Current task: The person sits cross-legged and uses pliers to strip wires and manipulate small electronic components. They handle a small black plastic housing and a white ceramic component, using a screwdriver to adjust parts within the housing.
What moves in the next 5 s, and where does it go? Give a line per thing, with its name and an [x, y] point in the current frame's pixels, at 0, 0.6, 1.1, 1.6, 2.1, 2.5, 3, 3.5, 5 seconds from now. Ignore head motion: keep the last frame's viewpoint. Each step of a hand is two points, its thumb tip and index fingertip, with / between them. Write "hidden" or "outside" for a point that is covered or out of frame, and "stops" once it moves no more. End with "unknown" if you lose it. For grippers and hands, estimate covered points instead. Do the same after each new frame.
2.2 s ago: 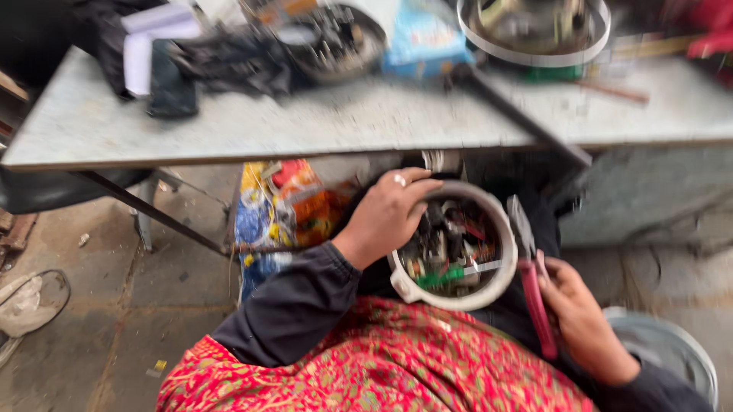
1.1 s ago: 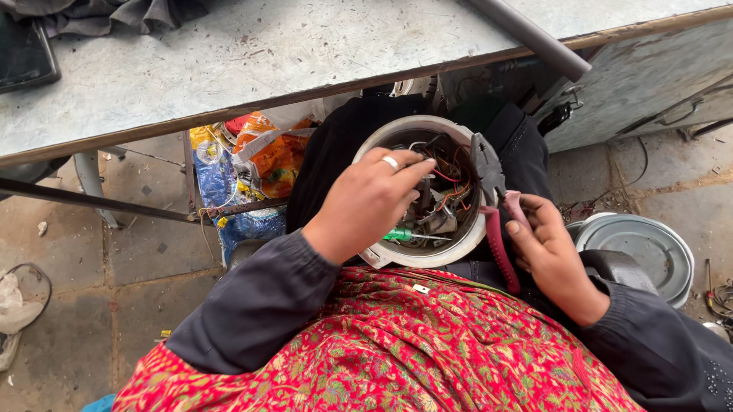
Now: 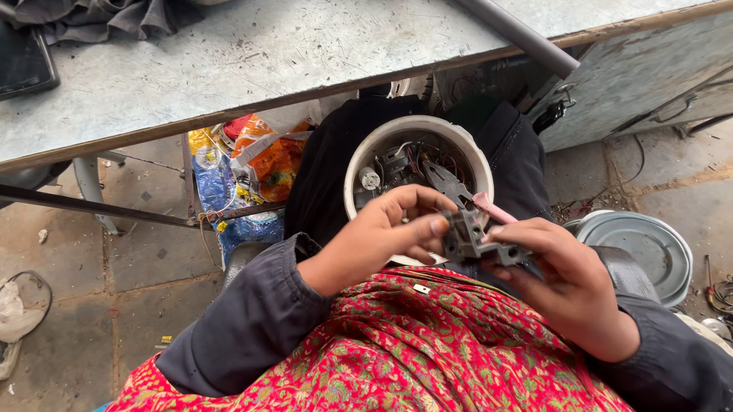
black plastic housing with metal terminals: [472, 237] [458, 263] [434, 251] [437, 264] [425, 272] [434, 258] [461, 225] [466, 252] [470, 266]
left hand: [436, 220]/[450, 209] [446, 265]/[459, 235] [423, 221]/[449, 236] [426, 234]/[450, 241] [431, 231]/[447, 249] [415, 218]/[448, 217] [419, 236]/[426, 193] [438, 273]/[444, 202] [438, 279]/[452, 215]
right hand: [501, 278]/[499, 235] [484, 237]/[466, 214] [480, 235]/[464, 212] [468, 273]/[466, 228] [461, 272]/[449, 242] [465, 285]/[461, 218] [486, 251]/[478, 199] [483, 250]/[474, 215] [472, 267]/[463, 227]

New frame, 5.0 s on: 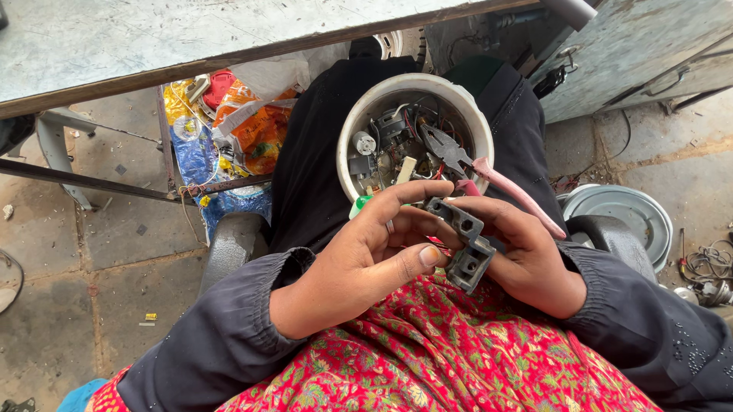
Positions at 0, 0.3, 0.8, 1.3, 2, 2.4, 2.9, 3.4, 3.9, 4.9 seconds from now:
black plastic housing with metal terminals: [464, 244] [461, 255] [441, 241] [416, 266] [419, 253] [413, 233] [376, 232] [348, 232] [343, 227] [421, 258]
left hand: [432, 255]/[447, 188] [429, 263]/[446, 201] [431, 273]/[433, 194] [404, 216]/[447, 212] [399, 209]/[423, 204] [399, 208]/[410, 188] [346, 167]/[397, 183] [332, 162]/[374, 180] [334, 161]/[372, 178] [408, 210]/[436, 218]
right hand: [464, 246]/[455, 205] [470, 247]/[458, 211] [478, 246]/[461, 210] [461, 276]/[448, 242] [430, 305]/[437, 262] [439, 281]/[440, 256] [461, 264]/[446, 241] [476, 247]/[472, 221] [449, 248]/[434, 228] [448, 260]/[448, 226]

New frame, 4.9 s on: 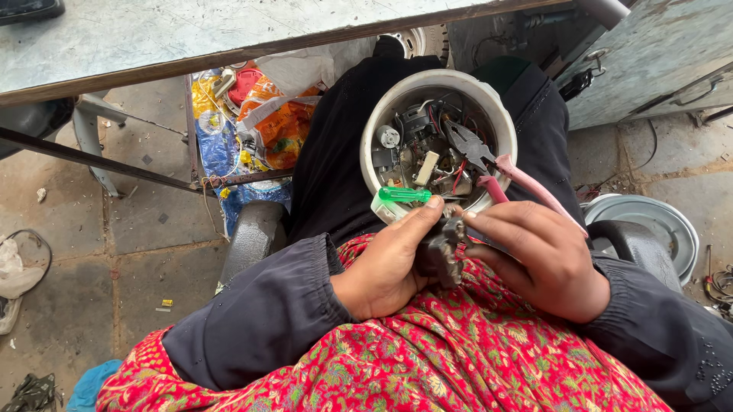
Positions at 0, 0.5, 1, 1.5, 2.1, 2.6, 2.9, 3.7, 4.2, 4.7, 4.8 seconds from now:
black plastic housing with metal terminals: [443, 248] [465, 222] [487, 256] [474, 264] [477, 246] [467, 234] [460, 249] [510, 195] [628, 59] [611, 45] [617, 45]
left hand: [432, 202]/[458, 211] [456, 242]/[462, 179] [462, 264]/[480, 180] [446, 254]/[471, 230] [446, 252]/[463, 204] [434, 214]/[474, 221] [441, 224]/[467, 234] [443, 215]/[489, 248] [456, 232]/[484, 245] [459, 226]/[485, 239] [460, 226]/[485, 238]
right hand: [471, 251]/[473, 216] [504, 231]/[492, 208] [485, 238]/[466, 207] [487, 246]/[468, 235] [516, 238]/[501, 218] [498, 262]/[509, 235] [480, 278]/[500, 234] [531, 199]/[517, 179] [628, 56]/[647, 38] [606, 47]/[630, 25] [607, 44]/[630, 23]

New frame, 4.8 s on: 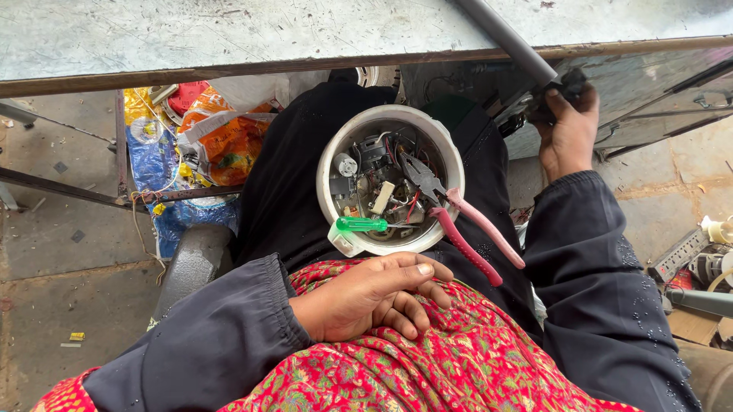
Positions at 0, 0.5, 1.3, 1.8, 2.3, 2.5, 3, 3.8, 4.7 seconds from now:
black plastic housing with metal terminals: [555, 96] [553, 108] [530, 115] [534, 163] [436, 290] [438, 265] [454, 285] [450, 303] [416, 283]
left hand: [422, 266]/[445, 276] [424, 271]/[446, 280] [426, 278]/[445, 280] [397, 246]/[416, 231] [412, 271]/[432, 223] [406, 258]/[431, 230] [416, 294]/[431, 278] [422, 294]/[441, 249] [400, 249]/[412, 242]
right hand: [547, 95]/[566, 78] [556, 105]/[569, 101] [535, 107]/[535, 98] [550, 140]/[524, 131] [453, 249]/[438, 234] [464, 261]/[468, 234] [464, 298]/[478, 283] [463, 265]/[459, 251] [441, 270]/[443, 248]

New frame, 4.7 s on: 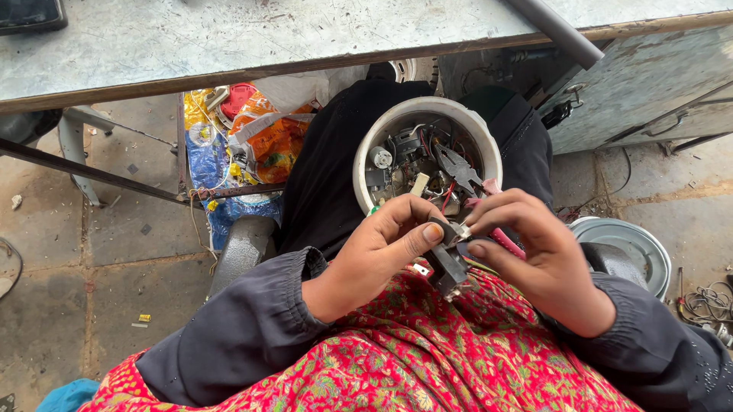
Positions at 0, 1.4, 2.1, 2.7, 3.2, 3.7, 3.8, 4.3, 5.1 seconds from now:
black plastic housing with metal terminals: [447, 257] outside outside outside outside outside outside outside hidden
white ceramic switch component: [419, 185] [419, 185] [413, 186] [425, 186] [404, 176] [386, 172] [392, 181] [409, 180] [468, 235]
left hand: [432, 231]/[443, 225] [300, 4]/outside [415, 206]/[400, 188] [410, 207]/[407, 176] [393, 185]/[394, 162] [389, 169]/[385, 165] [394, 174]/[383, 176] [396, 160]/[414, 166] [460, 254]/[473, 201]
right hand: [474, 253]/[476, 231] [479, 230]/[476, 201] [472, 241]/[474, 189] [468, 248]/[469, 206] [450, 259]/[439, 232] [481, 244]/[474, 221] [491, 234]/[482, 214] [480, 236]/[481, 184] [471, 270]/[485, 208]

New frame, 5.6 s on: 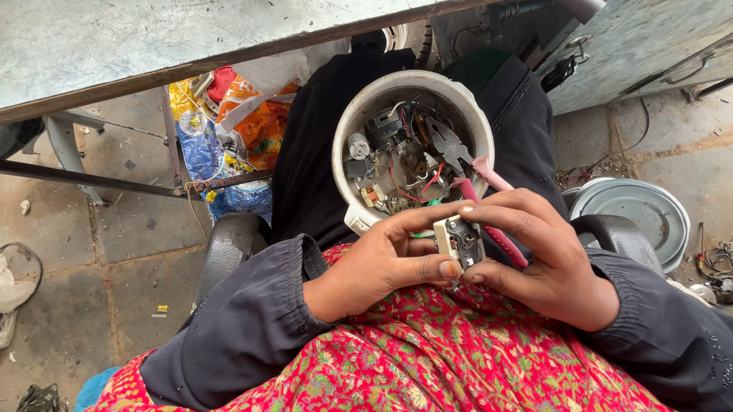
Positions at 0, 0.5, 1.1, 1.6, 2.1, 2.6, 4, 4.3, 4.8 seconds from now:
white ceramic switch component: [459, 244] [455, 237] [461, 243] [458, 243] [349, 191] [342, 216] [353, 232] [353, 235] [359, 228]
green-handled screwdriver: [432, 206] [432, 206] [432, 206] [432, 206] [432, 206] [432, 206] [439, 259] [436, 261] [442, 265]
left hand: [450, 266]/[470, 208] [445, 256]/[462, 209] [447, 264]/[463, 209] [449, 270]/[468, 212] [354, 191]/[371, 163] [328, 177]/[358, 200] [346, 187]/[371, 203] [350, 189]/[374, 208] [338, 188]/[385, 198]
right hand: [470, 277]/[471, 210] [467, 263]/[466, 205] [490, 231]/[471, 207] [491, 233]/[478, 208] [515, 211]/[516, 171] [495, 215]/[494, 198] [464, 277]/[438, 235] [464, 279]/[439, 239] [466, 283]/[439, 247]

